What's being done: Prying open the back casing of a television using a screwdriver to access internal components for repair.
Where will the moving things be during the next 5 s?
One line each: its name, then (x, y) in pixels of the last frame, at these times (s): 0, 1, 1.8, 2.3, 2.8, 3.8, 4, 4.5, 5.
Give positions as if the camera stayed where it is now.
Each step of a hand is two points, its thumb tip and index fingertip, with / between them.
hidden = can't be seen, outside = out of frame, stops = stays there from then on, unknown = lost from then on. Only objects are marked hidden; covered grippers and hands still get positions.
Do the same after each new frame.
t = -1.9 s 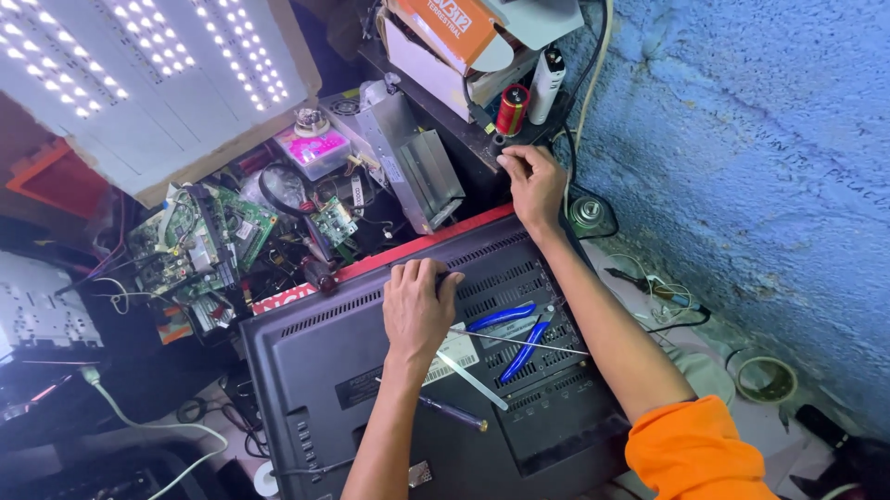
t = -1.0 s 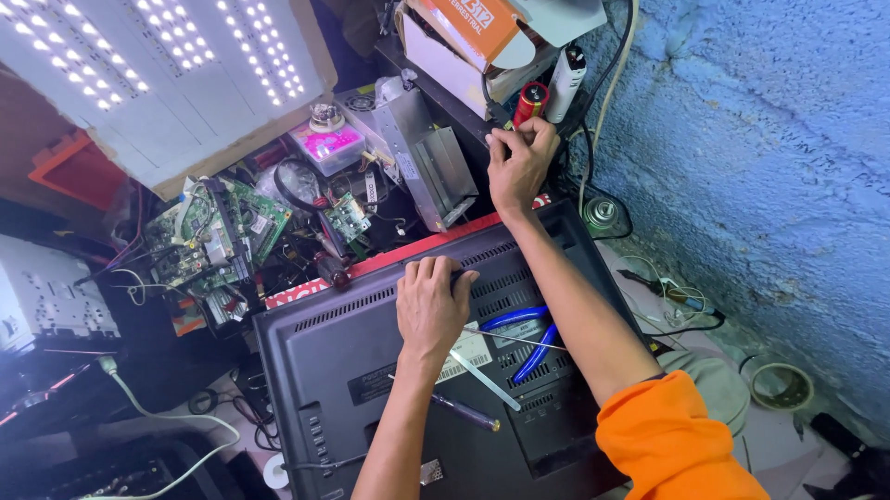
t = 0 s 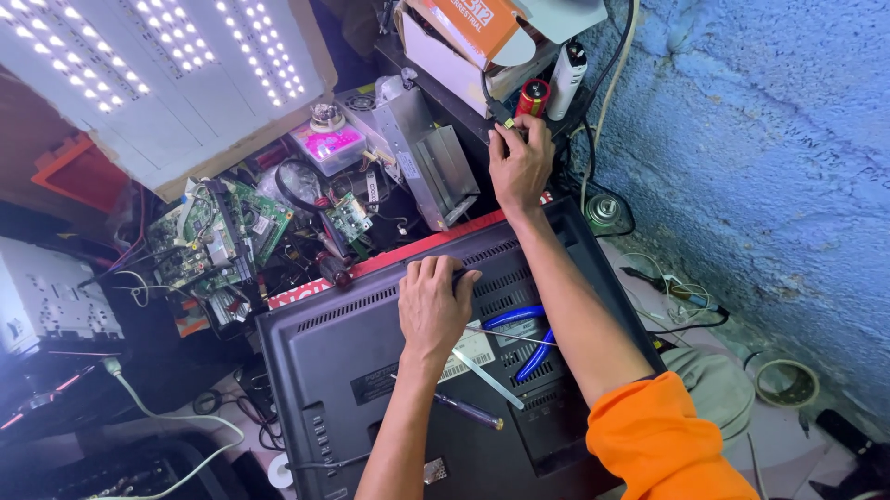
left hand: (476, 276)/(459, 271) (467, 271)/(457, 273) (483, 271)/(470, 278) (478, 275)/(466, 280) (450, 272)/(438, 275) (495, 331)/(477, 310) (493, 336)/(478, 313) (488, 338)/(478, 317) (490, 337)/(482, 331)
right hand: (493, 131)/(496, 125) (504, 144)/(509, 122) (594, 270)/(575, 254) (610, 285)/(581, 269) (641, 277)/(599, 254) (692, 363)/(651, 347) (674, 368)/(655, 351) (627, 289)/(616, 279) (605, 352)/(601, 335)

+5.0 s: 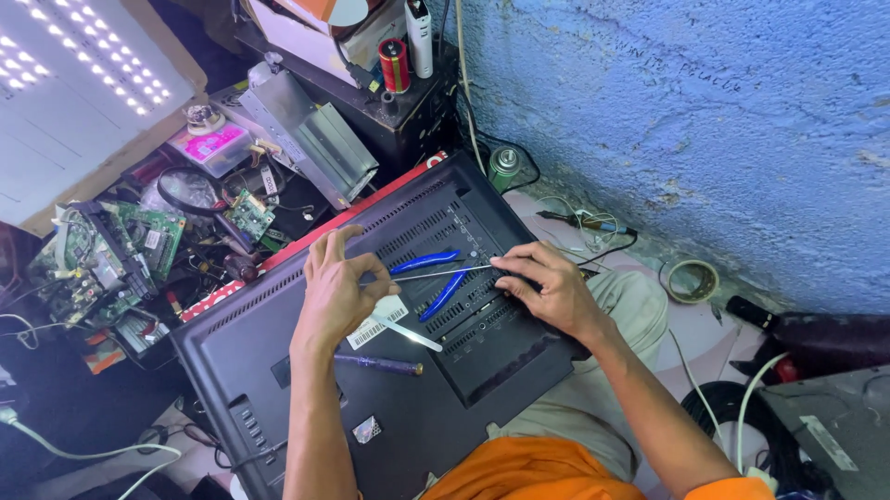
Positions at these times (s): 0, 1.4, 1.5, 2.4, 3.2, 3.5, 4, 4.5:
long screwdriver with clear red handle: (409, 278) (506, 146) (515, 150) hidden hidden hidden hidden (533, 158)
left hand: (394, 289)/(386, 286) (532, 143)/(533, 77) (541, 147)/(547, 82) (539, 164)/(550, 104) (539, 167)/(554, 99) (541, 164)/(558, 95) (539, 164)/(556, 96) (530, 164)/(562, 92)
right hand: (497, 276)/(491, 261) (492, 228)/(495, 229) (496, 231)/(500, 236) (509, 232)/(524, 244) stops

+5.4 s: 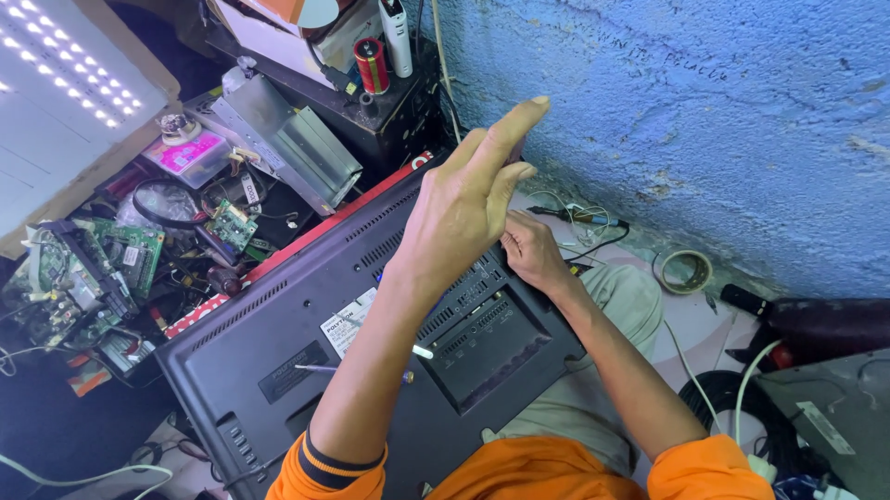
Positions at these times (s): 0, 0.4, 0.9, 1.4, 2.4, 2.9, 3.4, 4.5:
long screwdriver with clear red handle: (515, 157) (504, 150) hidden hidden (504, 151) (497, 146) (489, 152) (423, 169)
left hand: (528, 167)/(536, 107) (477, 170)/(521, 135) (542, 158)/(539, 108) (539, 149)/(535, 95) (542, 146)/(536, 83) (509, 151)/(516, 87) (510, 156)/(506, 101) (440, 167)/(421, 119)
right hand: (498, 226)/(506, 241) (494, 226)/(500, 238) (491, 230)/(497, 240) (490, 229)/(494, 232) (491, 233)/(496, 233) (492, 231)/(499, 235) (489, 230)/(489, 227) (483, 237)/(464, 230)

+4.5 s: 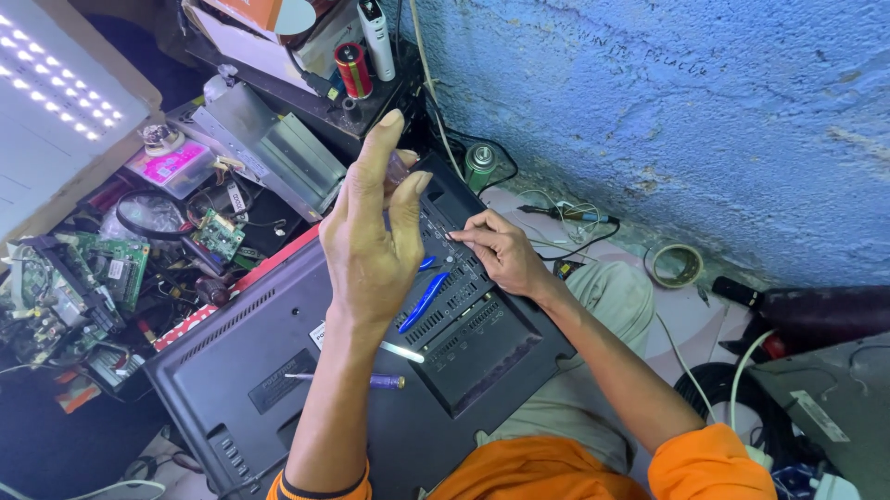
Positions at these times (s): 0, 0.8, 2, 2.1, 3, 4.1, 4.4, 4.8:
long screwdriver with clear red handle: (402, 175) (465, 154) (453, 153) (440, 152) (446, 149) (444, 154) (444, 161) (438, 161)
left hand: (414, 174)/(390, 126) (472, 158)/(493, 116) (466, 156)/(475, 90) (458, 151)/(458, 115) (455, 151)/(460, 82) (475, 152)/(459, 89) (493, 162)/(455, 101) (485, 164)/(444, 104)

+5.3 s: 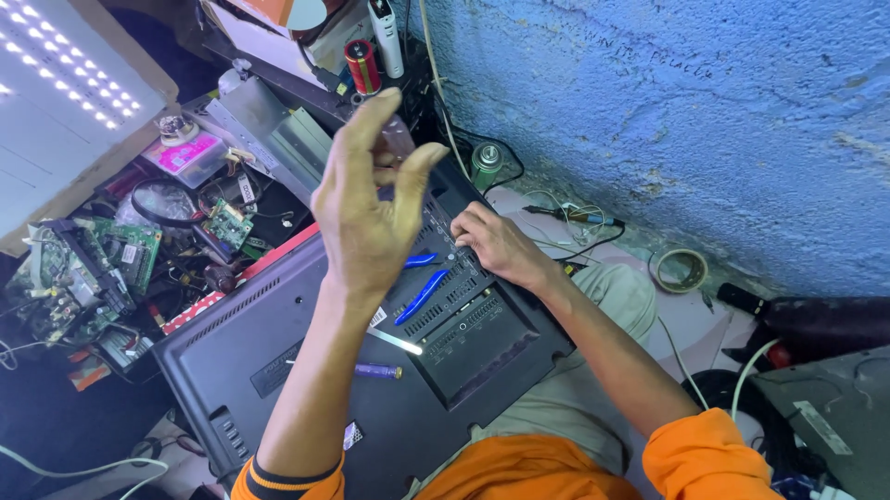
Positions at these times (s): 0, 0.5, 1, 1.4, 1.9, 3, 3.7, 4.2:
long screwdriver with clear red handle: (405, 153) (297, 244) (323, 255) (330, 255) stops
left hand: (437, 149)/(393, 103) (204, 226)/(179, 229) (241, 237)/(222, 240) (250, 238)/(229, 239) stops
right hand: (458, 237)/(459, 240) (456, 237)/(455, 236) (458, 231)/(458, 233) (455, 217)/(454, 225) (406, 168)/(407, 170) (347, 110)/(348, 110) (351, 121)/(350, 120) (336, 117)/(324, 114)

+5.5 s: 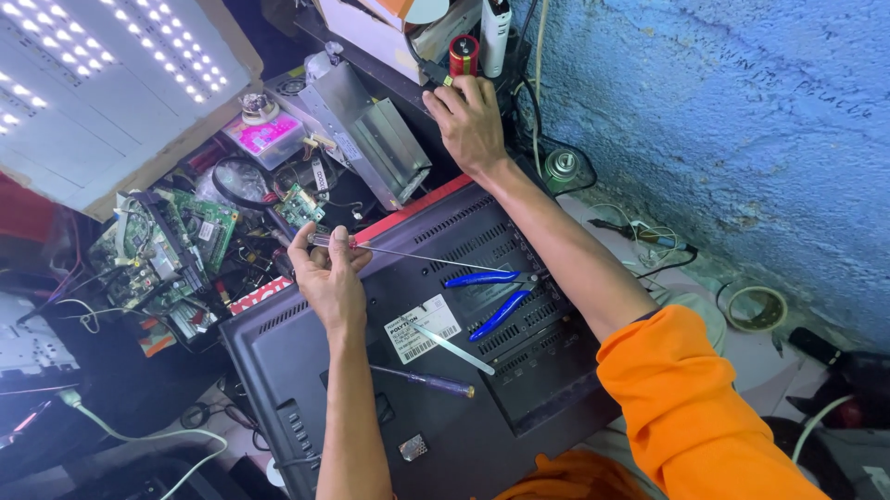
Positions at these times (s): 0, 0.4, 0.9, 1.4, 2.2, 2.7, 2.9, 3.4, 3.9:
long screwdriver with clear red handle: (406, 256) (405, 255) (406, 254) (407, 253) (389, 247) stops
blue-handled cutting pliers: (496, 293) (496, 293) (496, 293) (496, 293) (496, 293) (495, 293) (495, 294) (496, 293) (510, 258)
left hand: (336, 230)/(314, 223) (337, 229)/(315, 224) (339, 227)/(317, 222) (336, 229)/(311, 222) (308, 234)/(285, 235) stops
right hand: (436, 96)/(427, 91) (436, 95)/(429, 93) (441, 104)/(429, 92) (499, 171)/(483, 162) (517, 309)/(507, 266) (499, 327)/(489, 270) (503, 326)/(505, 303) (504, 315)/(505, 300) (523, 258)/(516, 254)

